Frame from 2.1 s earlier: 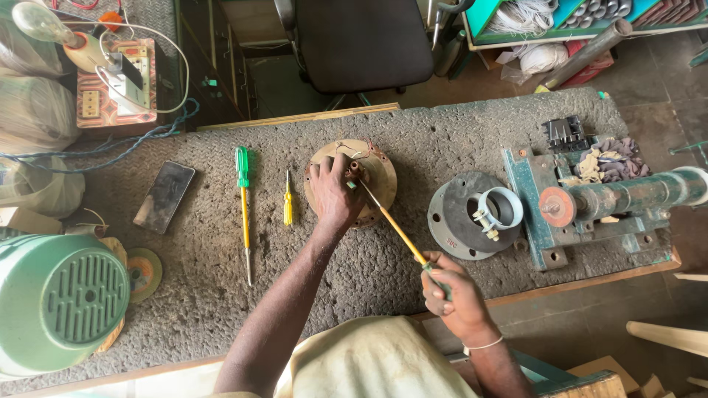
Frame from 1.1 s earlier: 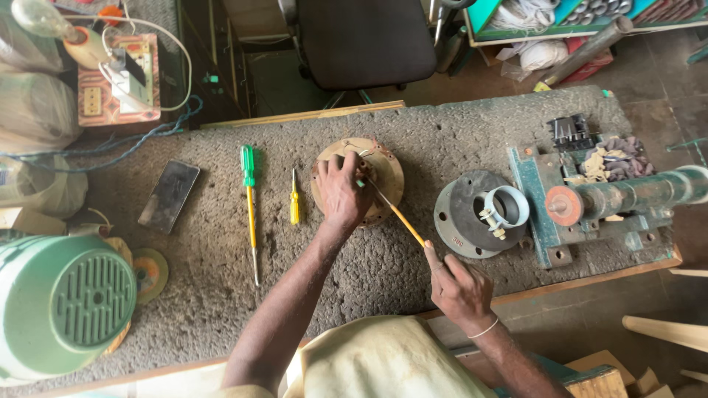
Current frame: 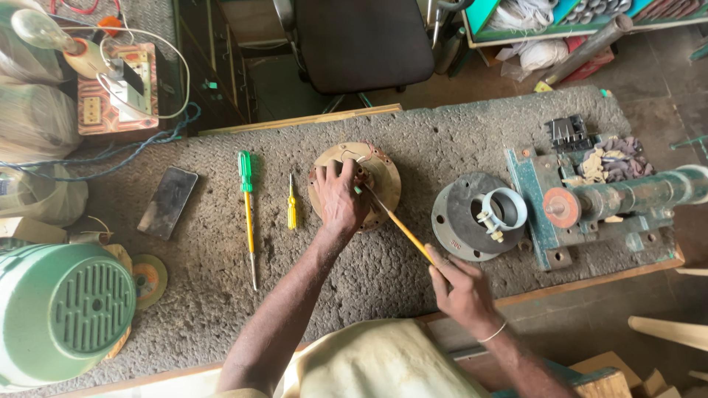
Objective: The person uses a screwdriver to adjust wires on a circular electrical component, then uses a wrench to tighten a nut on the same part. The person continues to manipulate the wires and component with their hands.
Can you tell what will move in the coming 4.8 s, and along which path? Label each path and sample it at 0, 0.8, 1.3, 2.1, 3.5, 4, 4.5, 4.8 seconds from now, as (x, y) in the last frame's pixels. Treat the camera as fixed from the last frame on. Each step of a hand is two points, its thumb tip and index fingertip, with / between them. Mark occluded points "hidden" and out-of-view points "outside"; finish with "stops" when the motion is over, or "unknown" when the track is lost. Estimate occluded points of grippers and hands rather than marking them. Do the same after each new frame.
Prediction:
right hand: (433, 267)/(430, 244) (429, 276)/(424, 250) (447, 271)/(427, 253) (429, 274)/(423, 247) (431, 273)/(425, 248) (445, 268)/(424, 254) (435, 268)/(417, 253) (425, 271)/(417, 250)

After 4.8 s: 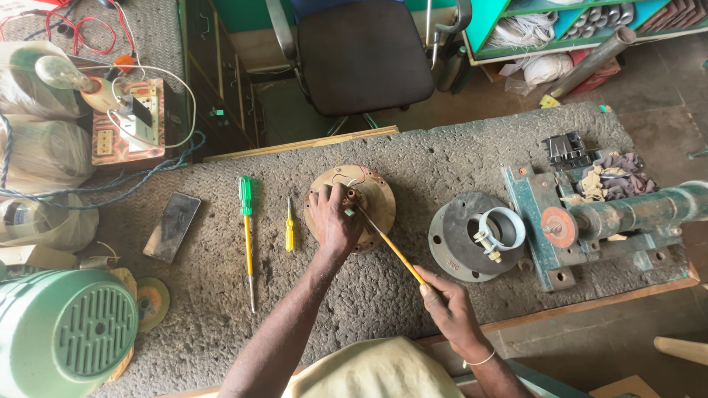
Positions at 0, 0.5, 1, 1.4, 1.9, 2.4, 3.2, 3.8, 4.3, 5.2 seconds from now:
right hand: (422, 290)/(414, 268) (430, 289)/(417, 264) (448, 289)/(418, 283) (433, 292)/(424, 275) (433, 294)/(427, 271) (433, 301)/(427, 277) (438, 287)/(420, 274) (436, 289)/(426, 264) (431, 297)/(424, 268) (428, 292)/(424, 268)

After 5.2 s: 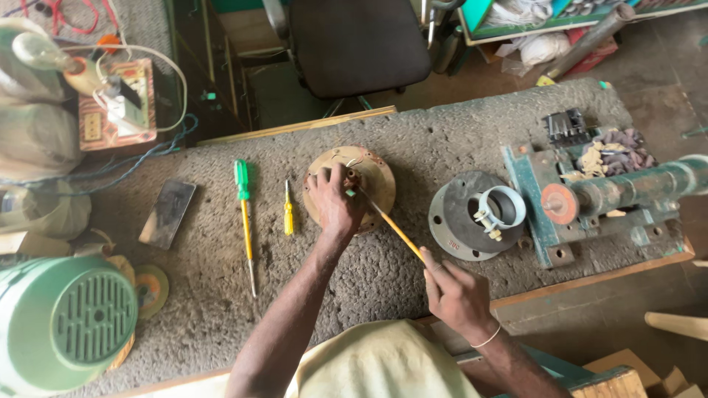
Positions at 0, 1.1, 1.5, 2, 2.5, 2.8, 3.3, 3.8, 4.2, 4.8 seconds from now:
right hand: (429, 272)/(425, 248) (433, 271)/(423, 245) (449, 275)/(431, 247) (436, 267)/(426, 247) (434, 265)/(424, 242) (428, 267)/(430, 242) (449, 265)/(432, 256) (432, 270)/(429, 251) (439, 271)/(433, 248) (429, 273)/(429, 253)

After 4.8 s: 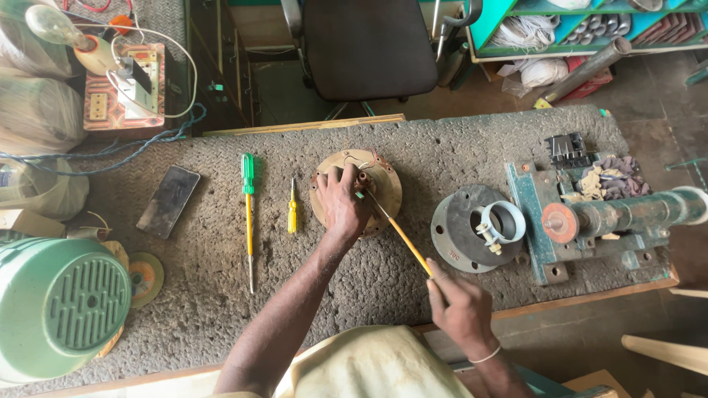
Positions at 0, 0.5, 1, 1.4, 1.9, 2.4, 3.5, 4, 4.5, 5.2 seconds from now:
right hand: (431, 280)/(432, 260) (433, 276)/(430, 262) (444, 275)/(426, 263) (438, 284)/(427, 256) (440, 278)/(428, 254) (440, 269)/(426, 259) (429, 275)/(427, 252) (430, 270)/(431, 253) (437, 274)/(437, 264) (436, 273)/(432, 269)

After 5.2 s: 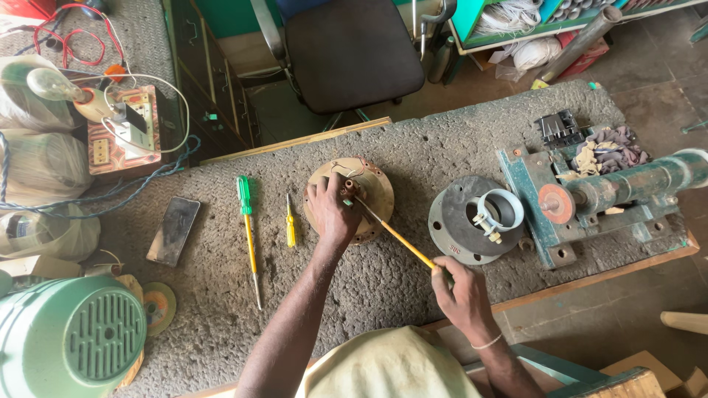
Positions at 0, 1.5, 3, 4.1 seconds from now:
right hand: (437, 269)/(433, 266) (429, 273)/(428, 266) (429, 271)/(427, 258) (427, 274)/(424, 255)

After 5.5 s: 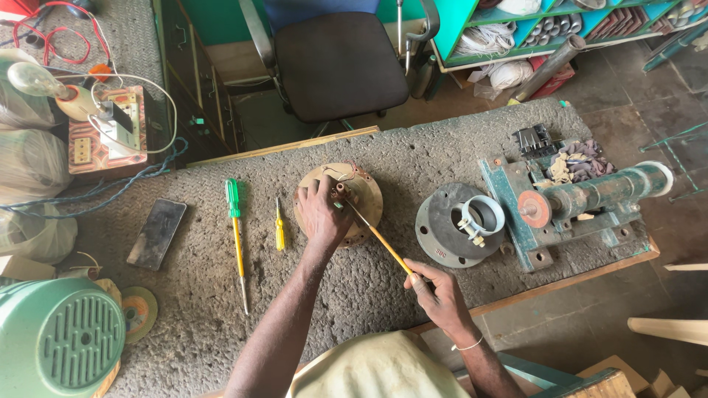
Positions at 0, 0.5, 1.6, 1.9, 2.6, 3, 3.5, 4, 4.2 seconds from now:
long yellow screwdriver with dark green handle: (389, 249) (391, 247) (393, 225) (388, 216) (365, 190) (372, 198) (374, 200) (382, 201) (402, 203)
left hand: (355, 198)/(336, 188) (353, 198)/(336, 188) (353, 207)/(336, 190) (352, 209)/(337, 193) (346, 216)/(328, 186) (345, 220)/(335, 186) (344, 221)/(332, 185) (347, 222)/(336, 188) (347, 216)/(326, 184)
right hand: (411, 277)/(404, 261) (416, 273)/(406, 259) (397, 230)/(398, 224) (389, 216)/(394, 216) (352, 197)/(354, 198) (354, 196)/(354, 196) (354, 192)/(352, 195) (366, 198)/(368, 195) (386, 193)/(386, 191)

